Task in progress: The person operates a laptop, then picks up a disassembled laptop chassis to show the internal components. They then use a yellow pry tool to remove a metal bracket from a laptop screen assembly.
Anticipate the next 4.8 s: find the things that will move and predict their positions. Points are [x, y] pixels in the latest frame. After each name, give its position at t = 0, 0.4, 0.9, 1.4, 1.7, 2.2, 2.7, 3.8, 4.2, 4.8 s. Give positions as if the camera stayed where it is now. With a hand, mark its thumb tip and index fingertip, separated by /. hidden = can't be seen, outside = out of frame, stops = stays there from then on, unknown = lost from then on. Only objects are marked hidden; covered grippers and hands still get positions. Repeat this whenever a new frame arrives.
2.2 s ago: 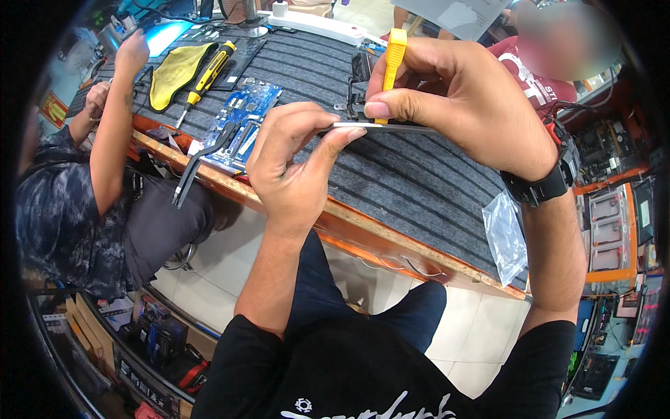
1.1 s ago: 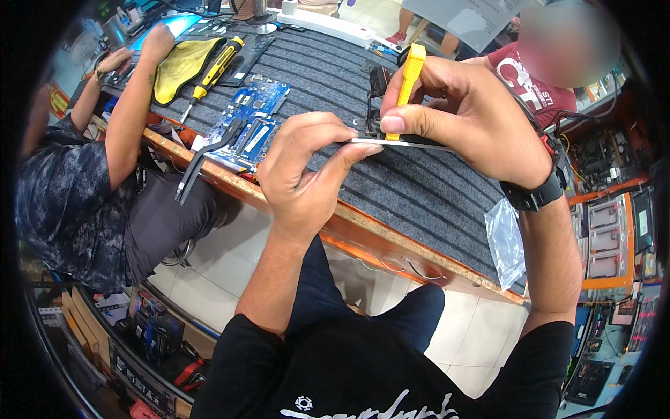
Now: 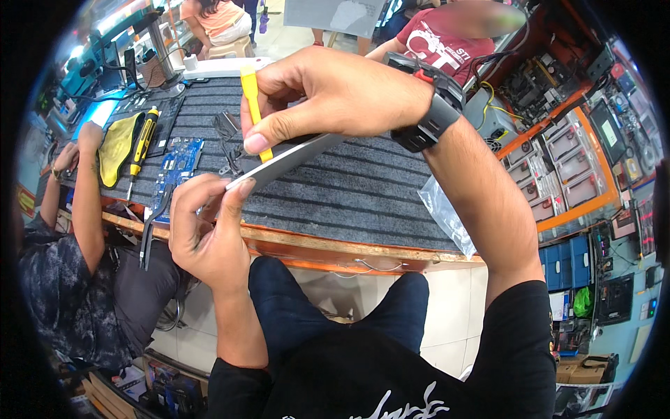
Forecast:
yellow plastic pry tool: [255, 111] [392, 100] [346, 195] [337, 188] [332, 183] [330, 182] [337, 170] [336, 161] [343, 156] [340, 163]
grey laptop screen assembly: [299, 153] [318, 150] [340, 131] [333, 128] [330, 124] [333, 122] [327, 120] stops
left hand: [244, 182]/[223, 183] [274, 191]/[247, 188] [286, 196]/[261, 192] [278, 187]/[253, 186] [276, 182]/[253, 179] [275, 183]/[252, 181] [271, 180]/[248, 177] stops
right hand: [246, 156]/[269, 135] [330, 107]/[366, 97] [323, 193]/[313, 166] [311, 189]/[298, 166] [307, 184]/[294, 160] [313, 186]/[295, 162] [315, 171]/[299, 149] [315, 168]/[304, 148] [319, 163]/[309, 142] [321, 164]/[302, 143]

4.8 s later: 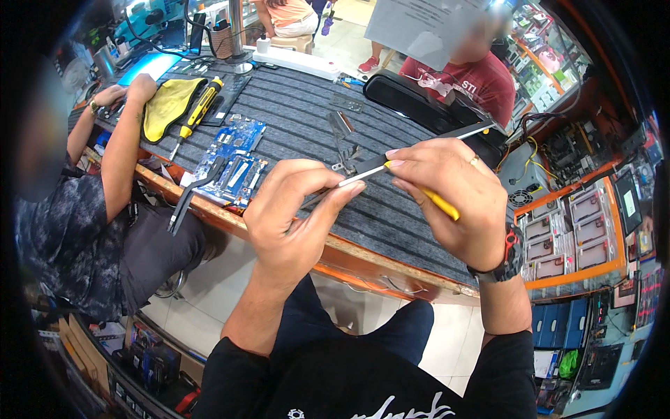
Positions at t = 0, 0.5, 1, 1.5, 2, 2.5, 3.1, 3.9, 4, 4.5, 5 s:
yellow plastic pry tool: [425, 191] [428, 180] [407, 195] [407, 180] [409, 195] [436, 178] [418, 189] [426, 175] [431, 171] [440, 169] [451, 159]
grey laptop screen assembly: [417, 152] [419, 147] [413, 143] [415, 144] [414, 146] [415, 146] [411, 147] [405, 147] [403, 146] [404, 151] [406, 151]
right hand: [405, 186]/[400, 164] [404, 179]/[403, 159] [384, 190]/[381, 168] [381, 181]/[384, 164] [388, 190]/[384, 172] [404, 176]/[404, 155] [400, 184]/[395, 161] [402, 173]/[400, 152] [406, 170]/[402, 150] [419, 165]/[416, 146] [425, 159]/[424, 144]

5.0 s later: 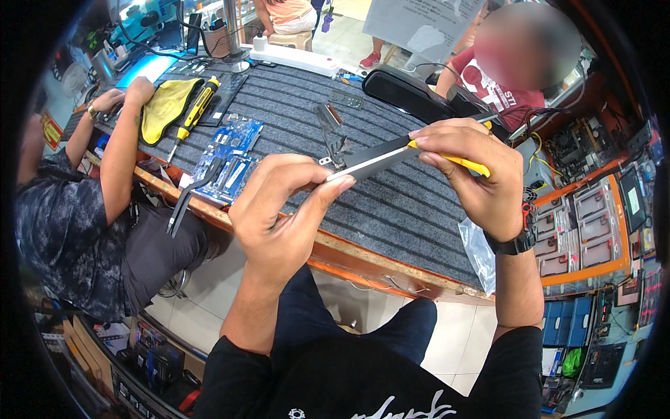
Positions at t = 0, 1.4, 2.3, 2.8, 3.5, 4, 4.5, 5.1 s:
yellow plastic pry tool: [451, 158] [453, 153] [457, 154] [462, 148] [471, 141] [474, 142] [463, 124] [468, 118]
grey laptop screen assembly: [403, 150] [401, 151] [398, 150] [398, 149] [399, 146] [399, 149] [383, 147] [369, 159]
left hand: [336, 179]/[323, 172] [337, 184]/[324, 175] [337, 180]/[323, 170] [337, 177]/[320, 169] [329, 174]/[314, 167] [332, 176]/[313, 166] [424, 161]/[446, 108] [412, 151]/[420, 107]
right hand: [423, 158]/[422, 142] [427, 154]/[425, 138] [433, 153]/[431, 134] [440, 148]/[436, 129] [448, 141]/[447, 123] [453, 140]/[452, 123] [445, 123]/[443, 107] [452, 118]/[447, 104]

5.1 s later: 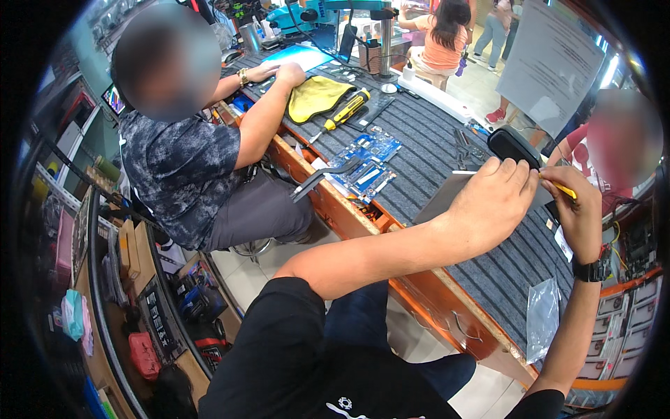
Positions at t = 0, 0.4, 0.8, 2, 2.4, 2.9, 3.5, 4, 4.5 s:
yellow plastic pry tool: [560, 188] [561, 185] [561, 179] [557, 187] [556, 191] [535, 171] [533, 152] [559, 174] [568, 182]
grey laptop screen assembly: [482, 199] [480, 199] [479, 196] [511, 192] [510, 194] [506, 204] [510, 200] [519, 194] [489, 199]
left hand: [514, 203]/[528, 169] [512, 204]/[528, 168] [511, 202]/[525, 164] [508, 207]/[533, 176] [503, 208]/[531, 178] [486, 188]/[521, 161] [486, 185]/[520, 159] [496, 199]/[527, 169] [509, 213]/[526, 171]
right hand: [549, 184]/[548, 172] [550, 183]/[549, 171] [551, 179]/[550, 167] [545, 187]/[547, 174] [542, 190]/[544, 178] [530, 178]/[531, 170] [528, 170]/[529, 162] [548, 177]/[548, 166] [560, 182]/[558, 172]

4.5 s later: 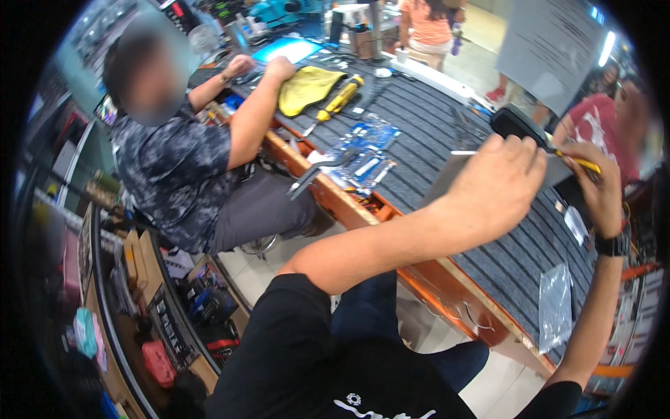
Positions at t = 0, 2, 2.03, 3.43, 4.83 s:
yellow plastic pry tool: [579, 161] [582, 191] [582, 189] [584, 177] [589, 170]
grey laptop screen assembly: [497, 183] [495, 177] [496, 176] [511, 171] [500, 159]
left hand: [520, 197]/[535, 152] [527, 183]/[540, 173] [531, 184]/[544, 173] [523, 159]/[553, 155] [537, 177]/[557, 159]
right hand: [570, 161]/[568, 151] [575, 188]/[576, 178] [576, 186]/[577, 176] [575, 176]/[577, 166] [583, 169]/[582, 161]

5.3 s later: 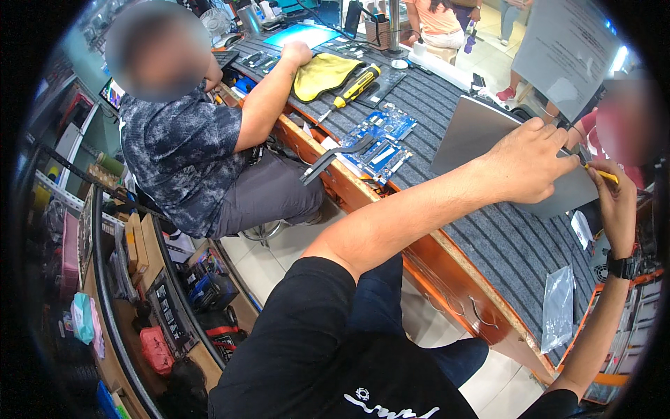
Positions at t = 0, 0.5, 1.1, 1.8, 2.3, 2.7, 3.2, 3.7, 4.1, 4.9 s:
yellow plastic pry tool: [602, 174] [603, 177] [605, 179] [602, 183] [605, 176] [602, 181] [605, 171] [611, 190] [612, 184] [607, 191]
grey laptop screen assembly: [516, 157] [516, 158] [515, 157] [525, 167] [532, 172] [531, 171] [531, 172] [529, 169] [529, 170] [521, 164]
left hand: [550, 181]/[573, 162] [550, 183]/[571, 163] [551, 183]/[572, 163] [537, 174]/[574, 162] [534, 171]/[574, 161] [536, 172]/[576, 161] [535, 173]/[575, 161] [536, 171]/[573, 159] [536, 172]/[574, 160] [540, 175]/[575, 161]
right hand: [595, 172]/[593, 167] [597, 175]/[595, 167] [598, 177]/[597, 171] [594, 183]/[595, 173] [594, 179]/[594, 168] [593, 181]/[594, 170] [594, 175]/[594, 168] [602, 186]/[601, 176] [602, 181]/[600, 173] [601, 187]/[602, 177]

